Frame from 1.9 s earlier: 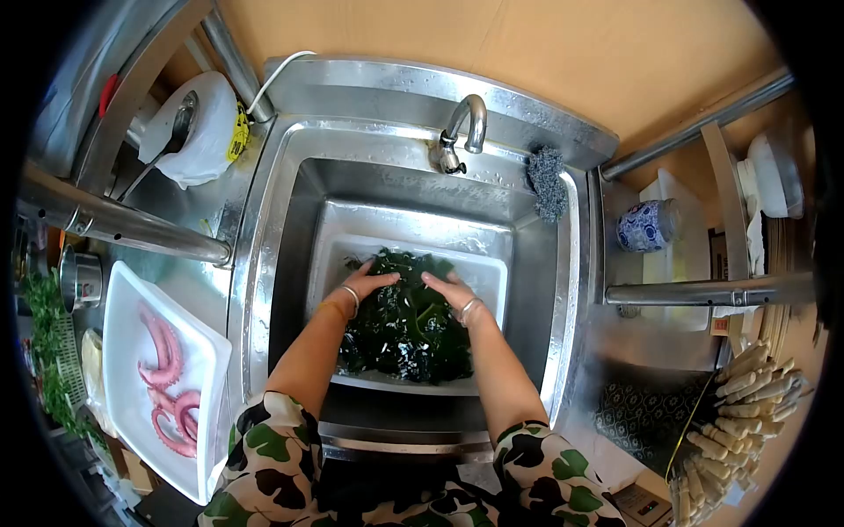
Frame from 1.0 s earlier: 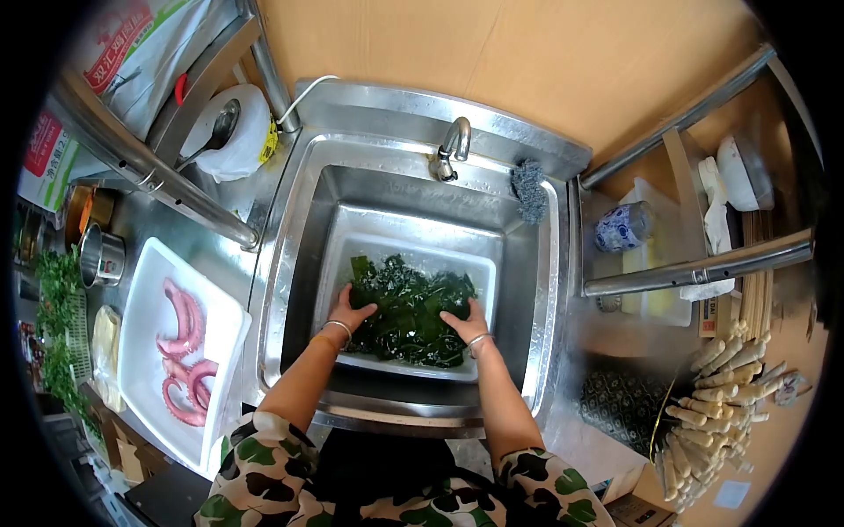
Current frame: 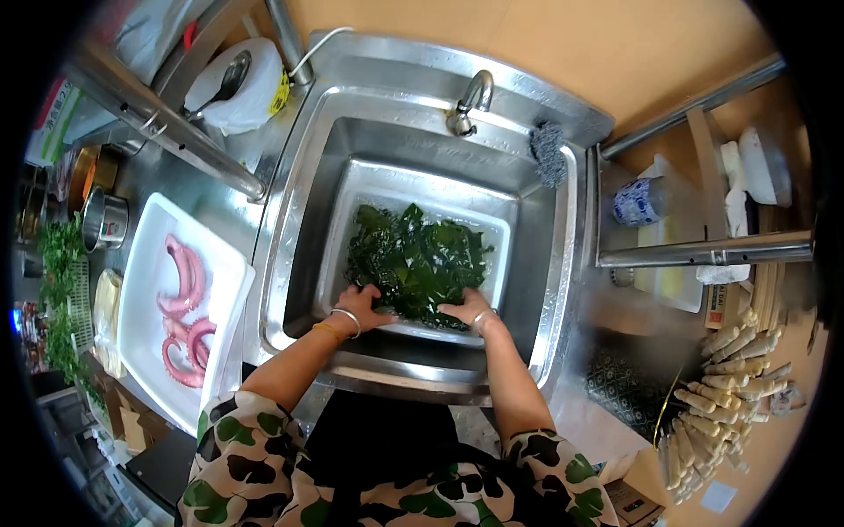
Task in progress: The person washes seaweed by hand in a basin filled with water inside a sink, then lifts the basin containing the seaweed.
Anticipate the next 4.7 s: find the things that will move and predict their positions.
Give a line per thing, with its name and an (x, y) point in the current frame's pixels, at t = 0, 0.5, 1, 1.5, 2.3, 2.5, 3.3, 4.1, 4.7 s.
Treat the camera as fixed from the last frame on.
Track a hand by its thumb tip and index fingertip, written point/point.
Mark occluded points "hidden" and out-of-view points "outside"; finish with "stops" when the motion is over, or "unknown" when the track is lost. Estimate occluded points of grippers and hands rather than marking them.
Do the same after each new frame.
dark green seaweed: (417, 266) (413, 258) (413, 258) (413, 258) (419, 261) (419, 260) (426, 266) (444, 268) (422, 259)
left hand: (388, 314)/(376, 284) (363, 328)/(368, 308) (352, 307)/(356, 303) (359, 315)/(359, 304) (381, 267)/(372, 241) (408, 230)/(376, 217) (389, 280)/(381, 240) (418, 257)/(408, 239) (395, 273)/(395, 269)
right hand: (441, 308)/(458, 289) (423, 317)/(429, 321) (397, 342)/(379, 336) (363, 319)/(356, 311) (464, 250)/(483, 233) (439, 237)/(465, 223) (459, 284)/(487, 260) (439, 268)/(466, 247) (430, 276)/(439, 265)

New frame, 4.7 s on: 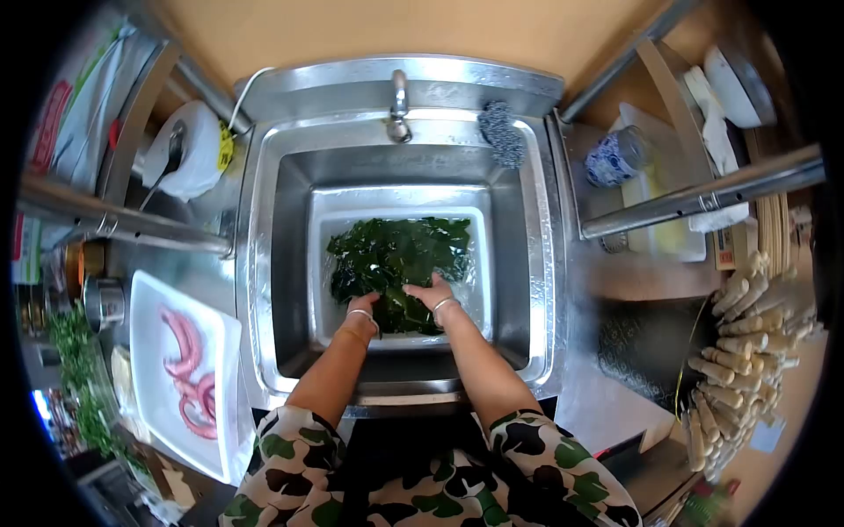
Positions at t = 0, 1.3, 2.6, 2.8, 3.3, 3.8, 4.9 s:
left hand: (376, 289)/(377, 285) (383, 264)/(379, 246) (358, 276)/(351, 259) (364, 282)/(340, 260) (385, 265)/(382, 257) (361, 245)/(347, 229) (384, 295)/(355, 281)
right hand: (405, 288)/(415, 274) (403, 262)/(404, 247) (422, 277)/(422, 248) (429, 282)/(452, 255) (417, 266)/(411, 253) (409, 233)/(429, 222) (415, 296)/(444, 278)

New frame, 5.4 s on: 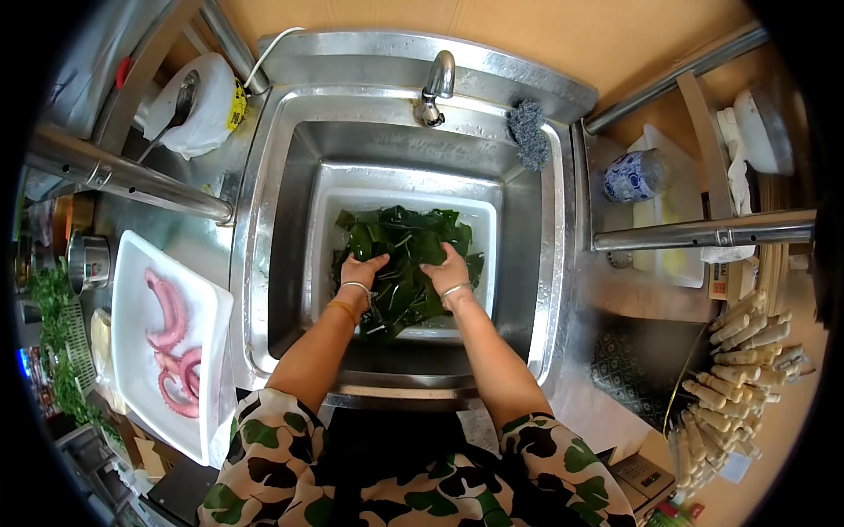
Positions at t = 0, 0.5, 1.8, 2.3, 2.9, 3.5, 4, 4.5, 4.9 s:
left hand: (387, 258)/(376, 248) (393, 317)/(382, 262) (369, 270)/(371, 252) unknown
right hand: (420, 264)/(431, 243) (425, 320)/(431, 265) (416, 368)/(421, 349) unknown

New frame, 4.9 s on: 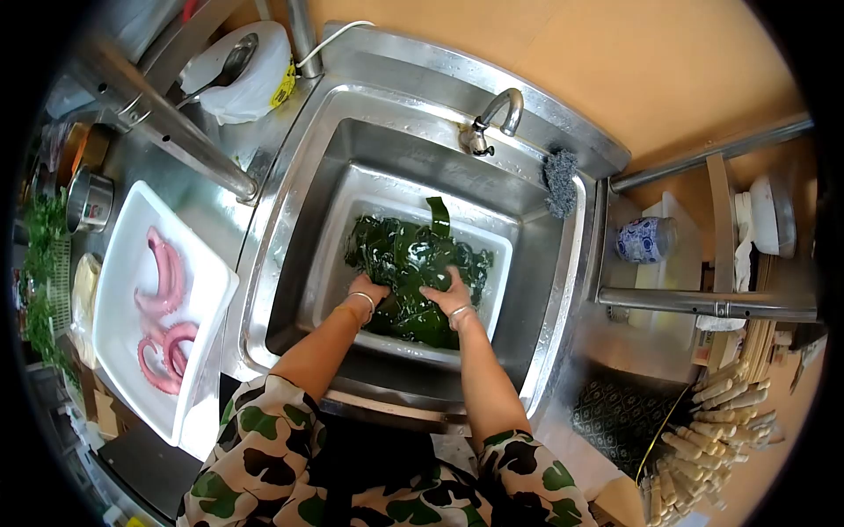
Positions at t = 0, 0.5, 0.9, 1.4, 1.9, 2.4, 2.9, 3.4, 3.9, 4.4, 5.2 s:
left hand: (391, 290)/(381, 273) (378, 278)/(375, 260) (371, 275)/(363, 259) (391, 263)/(384, 264) (389, 277)/(375, 250) (406, 252)/(400, 246) (389, 286)/(375, 249) (411, 273)/(404, 254) (403, 244)/(377, 220) (400, 267)/(401, 247) (401, 278)/(394, 265)
right hand: (423, 290)/(448, 269) (422, 264)/(431, 249) (405, 285)/(413, 279) (391, 291)/(399, 264) (448, 295)/(459, 283) (435, 269)/(442, 252) (449, 295)/(473, 270) (437, 274)/(443, 260) (449, 250)/(465, 242) (433, 274)/(433, 258) (441, 286)/(463, 272)

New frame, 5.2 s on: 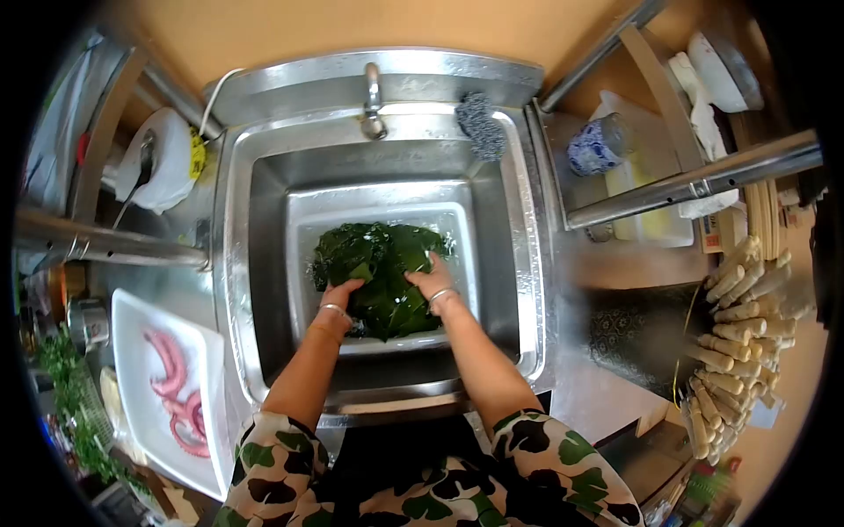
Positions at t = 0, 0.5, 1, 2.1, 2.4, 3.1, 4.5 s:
left hand: (361, 280)/(353, 270) (370, 305)/(370, 282) (352, 282)/(337, 280) (364, 289)/(352, 262) (373, 269)/(347, 258) (350, 298)/(333, 274) (373, 257)/(356, 243)
right hand: (405, 273)/(424, 250) (407, 311)/(395, 274) (412, 275)/(423, 251) (417, 285)/(421, 254) (399, 276)/(429, 254) (421, 283)/(434, 251) (386, 253)/(398, 233)

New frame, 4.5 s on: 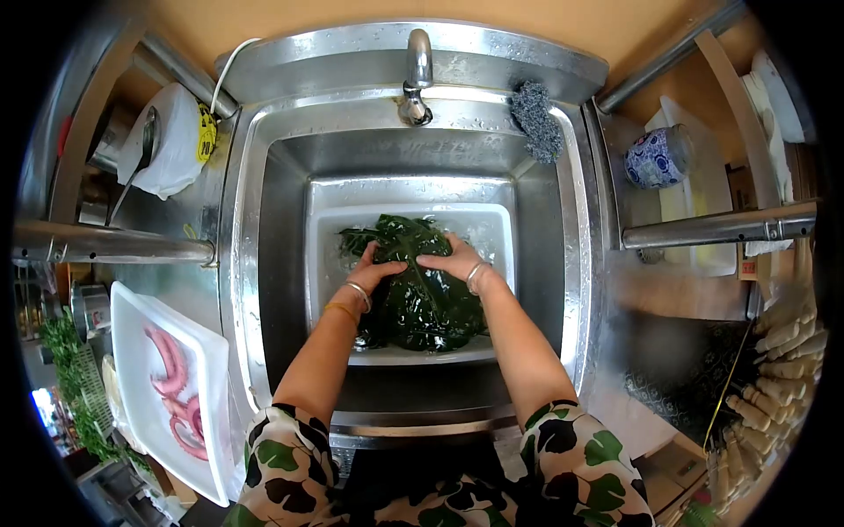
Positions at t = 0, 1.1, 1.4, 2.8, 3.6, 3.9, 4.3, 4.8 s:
left hand: (404, 262)/(385, 243) (395, 286)/(387, 270) (386, 287)/(377, 271) (394, 283)/(390, 258) (390, 283)/(389, 275) (379, 286)/(362, 259) (395, 242)/(381, 230) (376, 297)/(354, 265)
right hand: (419, 260)/(434, 235) (434, 274)/(438, 269) (443, 283)/(450, 261) (426, 275)/(433, 256) (435, 283)/(442, 259) (449, 285)/(453, 259) (413, 245)/(423, 238) (452, 286)/(462, 261)

